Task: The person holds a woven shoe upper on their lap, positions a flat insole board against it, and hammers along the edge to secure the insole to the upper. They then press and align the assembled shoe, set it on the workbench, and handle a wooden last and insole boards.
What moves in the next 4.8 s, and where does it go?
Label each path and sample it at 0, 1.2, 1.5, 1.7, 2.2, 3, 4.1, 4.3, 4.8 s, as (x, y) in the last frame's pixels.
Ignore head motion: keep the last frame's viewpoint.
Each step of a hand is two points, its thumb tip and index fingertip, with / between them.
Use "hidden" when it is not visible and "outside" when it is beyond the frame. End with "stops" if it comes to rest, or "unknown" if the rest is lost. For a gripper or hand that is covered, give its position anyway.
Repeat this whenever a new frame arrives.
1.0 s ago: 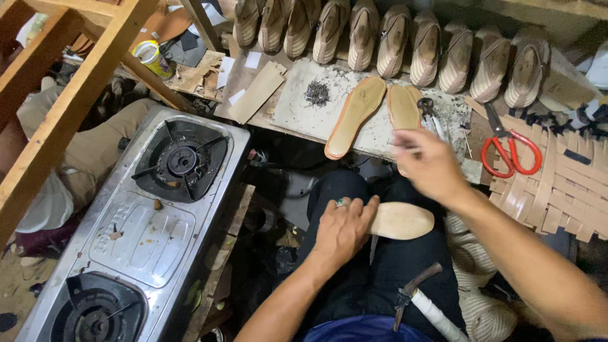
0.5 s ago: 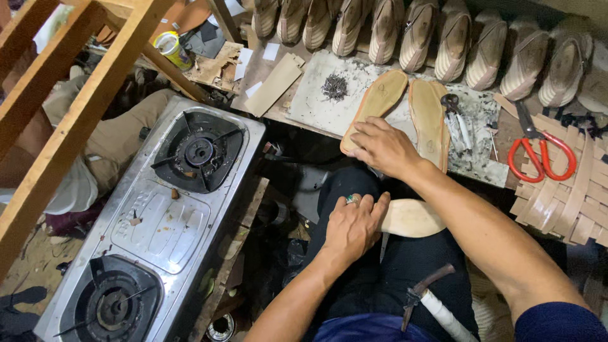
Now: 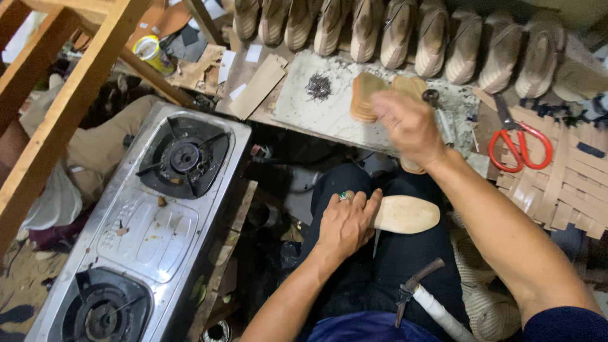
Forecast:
wooden shoe last: (395, 214) (385, 233) (383, 230) (383, 230) (383, 230) (373, 216) hidden hidden (379, 224)
tan insole board with orange edge: (367, 98) (431, 137) (439, 140) (473, 136) (483, 220) (423, 219) (386, 210) (390, 213) (375, 243)
tan insole board with orange edge: hidden (372, 139) (369, 141) (360, 124) stops
left hand: (368, 229)/(380, 191) (363, 206)/(353, 176) (335, 171)/(332, 162) (324, 166)/(321, 159) (350, 196)/(335, 168) (349, 233)/(342, 197) (352, 207)/(345, 188) (352, 206)/(348, 196) (316, 238)/(316, 221)
right hand: (378, 112)/(376, 102) (440, 163)/(447, 151) (451, 167)/(456, 156) (480, 165)/(490, 158) (478, 227)/(490, 216) (404, 232)/(400, 214) (357, 219)/(358, 202) (358, 224)/(358, 205) (418, 255)/(430, 219)

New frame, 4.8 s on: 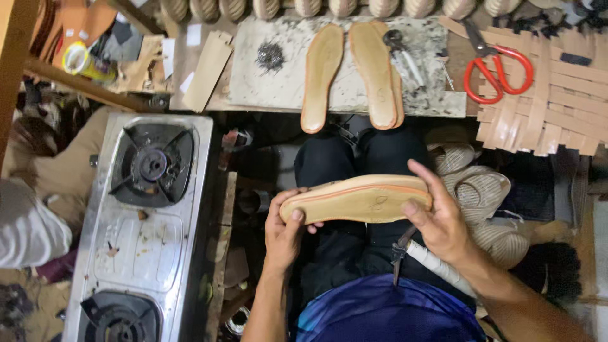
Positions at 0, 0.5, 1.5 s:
wooden shoe last: (359, 181) (353, 192) (351, 172)
tan insole board with orange edge: (356, 202) (350, 212) (362, 184)
left hand: (298, 210)/(297, 192) (295, 219)/(296, 201) (325, 186)/(321, 176)
right hand: (403, 204)/(411, 164) (393, 212)/(396, 186) (365, 199)/(368, 177)

